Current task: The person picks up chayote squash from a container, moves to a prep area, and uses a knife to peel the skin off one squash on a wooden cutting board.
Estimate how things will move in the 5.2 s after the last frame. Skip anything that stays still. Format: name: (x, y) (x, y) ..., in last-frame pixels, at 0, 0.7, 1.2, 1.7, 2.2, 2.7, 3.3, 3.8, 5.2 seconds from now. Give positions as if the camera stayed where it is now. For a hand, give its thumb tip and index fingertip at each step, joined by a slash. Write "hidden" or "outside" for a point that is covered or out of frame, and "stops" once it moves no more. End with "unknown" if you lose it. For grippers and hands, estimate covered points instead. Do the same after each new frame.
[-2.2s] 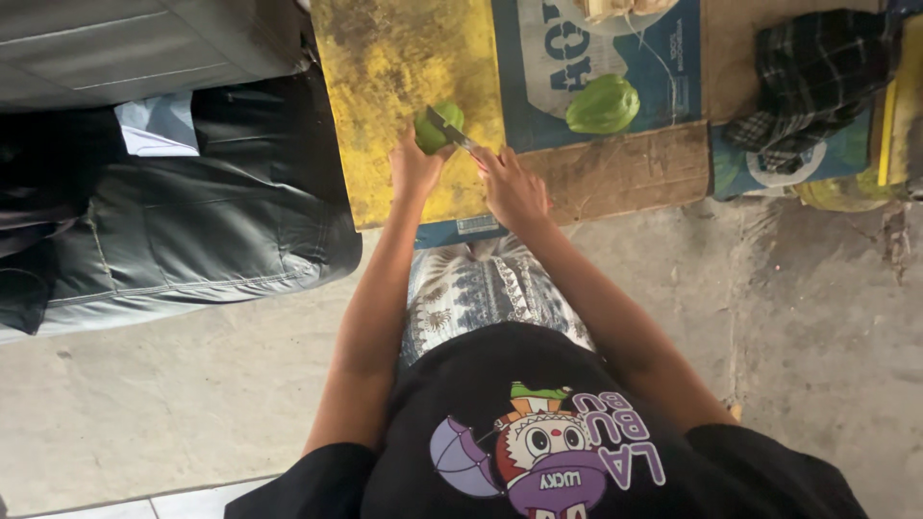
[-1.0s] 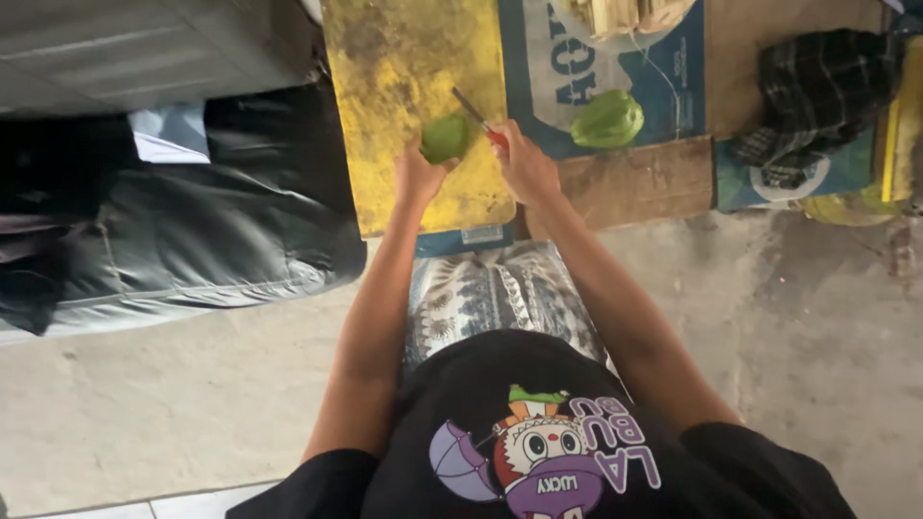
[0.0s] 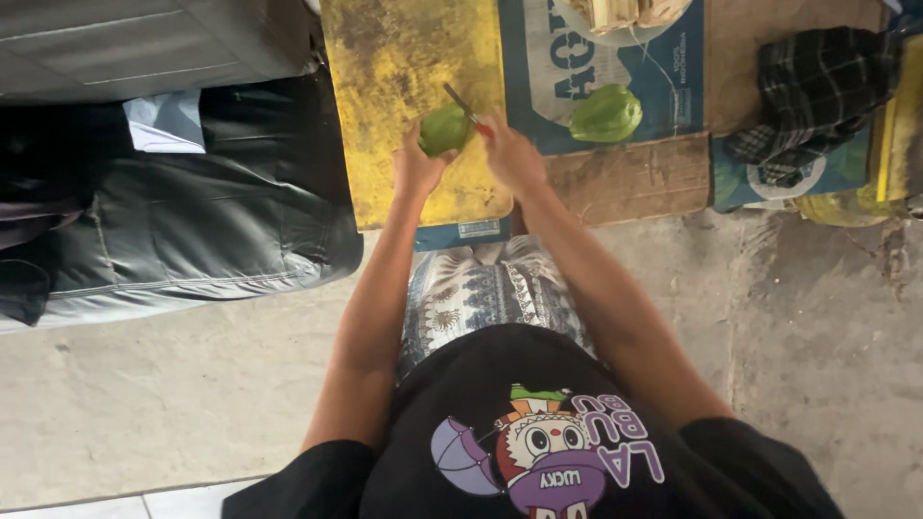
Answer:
green chayote squash: (443, 130) (448, 133) (448, 131) (448, 129) (447, 130) (444, 130) (446, 131) (451, 129) (465, 129)
red-handled knife: (469, 111) (478, 124) (465, 137) (471, 137) (455, 120) (456, 114) (461, 112) (474, 117) (519, 122)
left hand: (456, 152)/(419, 115) (458, 158)/(418, 119) (462, 152)/(420, 120) (463, 148)/(418, 117) (461, 148)/(420, 119) (460, 151)/(425, 120) (460, 151)/(418, 118) (460, 152)/(432, 120) (478, 147)/(423, 129)
right hand: (484, 141)/(482, 122) (491, 150)/(491, 141) (485, 172)/(485, 154) (488, 168)/(488, 152) (476, 152)/(473, 133) (474, 144)/(473, 126) (477, 138)/(481, 123) (484, 142)/(487, 130) (528, 140)/(528, 121)

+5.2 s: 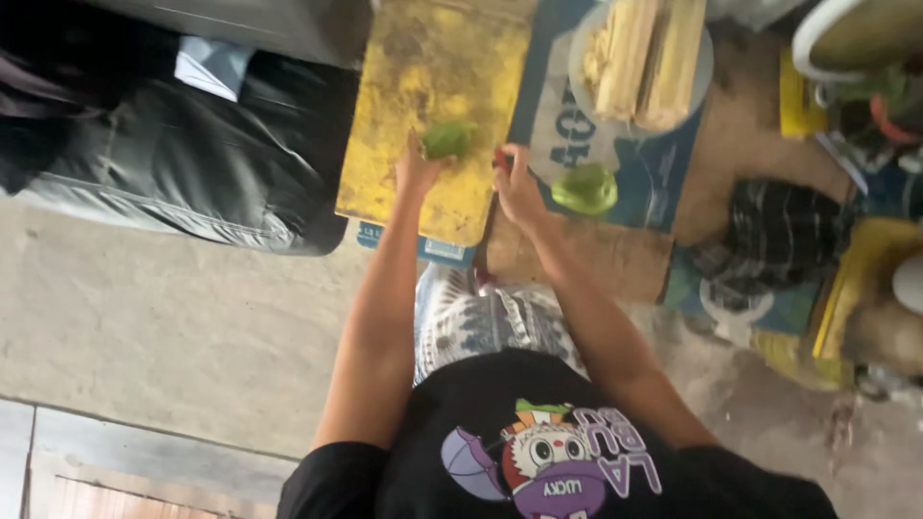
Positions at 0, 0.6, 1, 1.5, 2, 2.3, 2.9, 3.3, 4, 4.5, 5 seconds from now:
green chayote squash: (447, 140) (472, 137) (472, 137) (472, 137) (472, 137) (463, 123) stops
red-handled knife: (495, 147) (516, 131) (518, 128) (507, 133) (509, 122) (484, 130) (481, 132) (474, 117) (474, 113) (480, 125) (482, 125)
left hand: (455, 160)/(411, 129) (443, 158)/(429, 117) (569, 245)/(605, 193) (538, 304)/(557, 247) (470, 155)/(460, 104) (468, 142)/(442, 107) (468, 139)/(435, 106) (469, 147)/(436, 109) stops
right hand: (498, 165)/(503, 149) (518, 158)/(521, 143) (528, 157)/(531, 140) (515, 159)/(518, 143) (516, 149)/(520, 135) (496, 160)/(498, 147) (493, 159)/(495, 147) (485, 146)/(485, 132) (484, 144)/(483, 126) (490, 151)/(491, 140) (490, 154)/(494, 141)

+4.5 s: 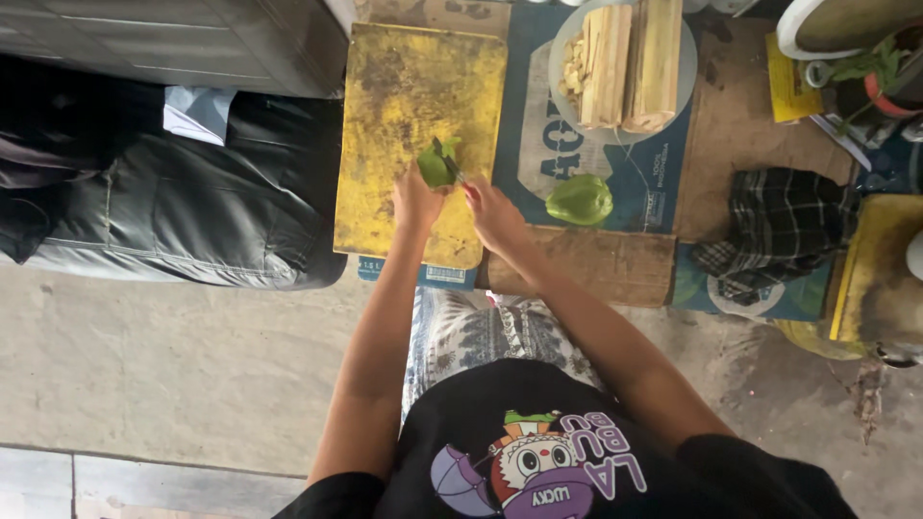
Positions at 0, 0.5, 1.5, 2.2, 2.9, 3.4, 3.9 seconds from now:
red-handled knife: (456, 172) (459, 169) (459, 174) (475, 187) (468, 186) (454, 161) (472, 186)
left hand: (451, 188)/(419, 161) (451, 189)/(418, 157) (451, 191)/(436, 169) (447, 194)/(415, 149) stops
right hand: (468, 195)/(469, 184) (470, 196)/(473, 182) (473, 197)/(473, 184) (483, 206)/(489, 195) (477, 218)/(475, 191) (470, 203)/(468, 166) (484, 216)/(486, 198)

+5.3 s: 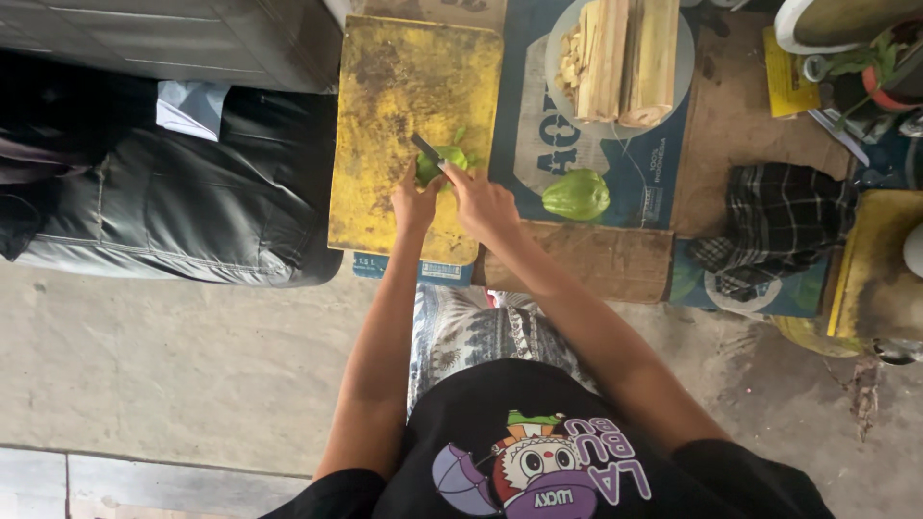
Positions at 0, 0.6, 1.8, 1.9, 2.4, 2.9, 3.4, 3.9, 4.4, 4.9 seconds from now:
red-handled knife: (438, 161) (442, 161) (463, 160) (463, 156) (483, 176) (478, 186) (452, 178) (446, 173) (452, 176) (448, 164)
left hand: (442, 180)/(415, 155) (443, 178)/(415, 160) (445, 178)/(419, 161) (445, 180)/(413, 165) (425, 195)/(381, 168) (435, 194)/(410, 168) (433, 179)/(406, 152) (437, 180)/(410, 147) (439, 180)/(413, 150) (439, 183)/(416, 153)
right hand: (454, 190)/(447, 166) (456, 188)/(450, 166) (478, 189)/(474, 175) (475, 179)/(473, 166) (494, 197)/(492, 182) (484, 204)/(485, 186) (467, 208)/(465, 189) (457, 204)/(456, 182) (464, 207)/(461, 184) (461, 192)/(460, 173)

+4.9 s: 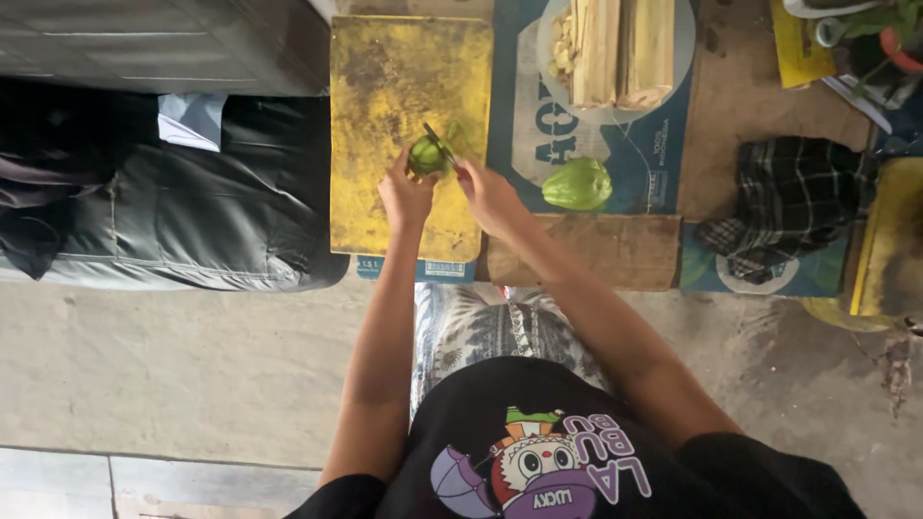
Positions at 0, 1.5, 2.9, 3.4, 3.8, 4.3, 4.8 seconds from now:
green chayote squash: (427, 156) (423, 156) (423, 158) (427, 164) (422, 170) stops
red-handled knife: (447, 153) (447, 148) (452, 151) (459, 157) (479, 182) (465, 183) (468, 184)
left hand: (439, 173)/(415, 143) (430, 176)/(409, 144) (426, 180)/(405, 153) (428, 188)/(408, 162) (438, 196)/(392, 156) (433, 201)/(392, 167) (434, 192)/(394, 175)
right hand: (461, 182)/(459, 162) (462, 173)/(461, 158) (463, 164)/(461, 151) (468, 176)/(469, 167) (489, 196)/(487, 182) (477, 211)/(477, 190) (480, 211)/(480, 189)

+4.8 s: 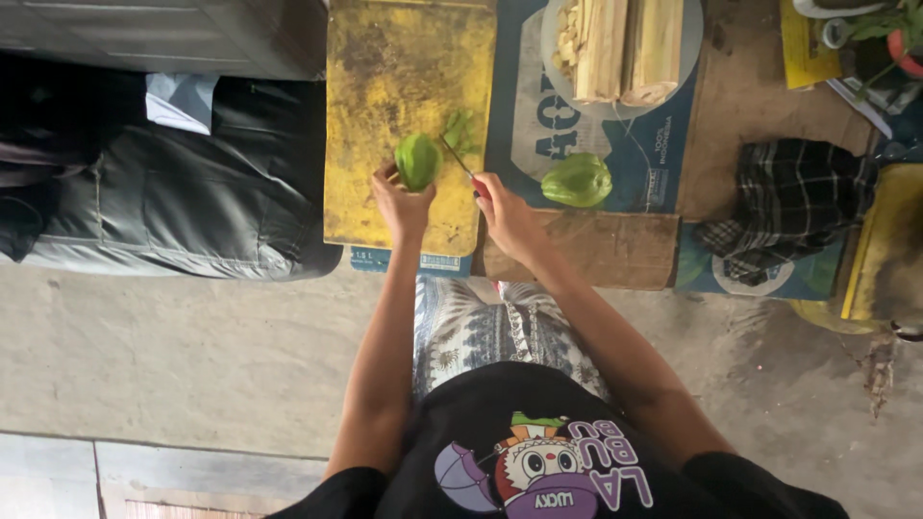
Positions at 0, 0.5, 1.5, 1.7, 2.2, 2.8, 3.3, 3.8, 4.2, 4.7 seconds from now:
green chayote squash: (417, 160) (425, 142) (433, 142) (431, 143) (436, 142) (429, 142) (421, 147) stops
red-handled knife: (466, 170) (457, 165) (462, 159) (449, 139) (463, 150) (469, 164) (447, 164) (434, 138) (437, 146) (445, 148)
left hand: (432, 179)/(392, 161) (434, 159)/(406, 132) (437, 163)/(413, 135) (436, 162)/(412, 136) (438, 165)/(419, 134) (435, 164)/(409, 131) (432, 167)/(408, 134) (434, 166)/(402, 136) (431, 170)/(398, 143) (431, 172)/(401, 146)
right hand: (478, 198)/(478, 175) (473, 199)/(472, 177) (473, 190)/(471, 173) (463, 173)/(462, 156) (474, 185)/(476, 167) (477, 190)/(479, 171) (461, 203)/(460, 177) (451, 176)/(447, 152) (451, 183)/(450, 154) (458, 190)/(460, 157)

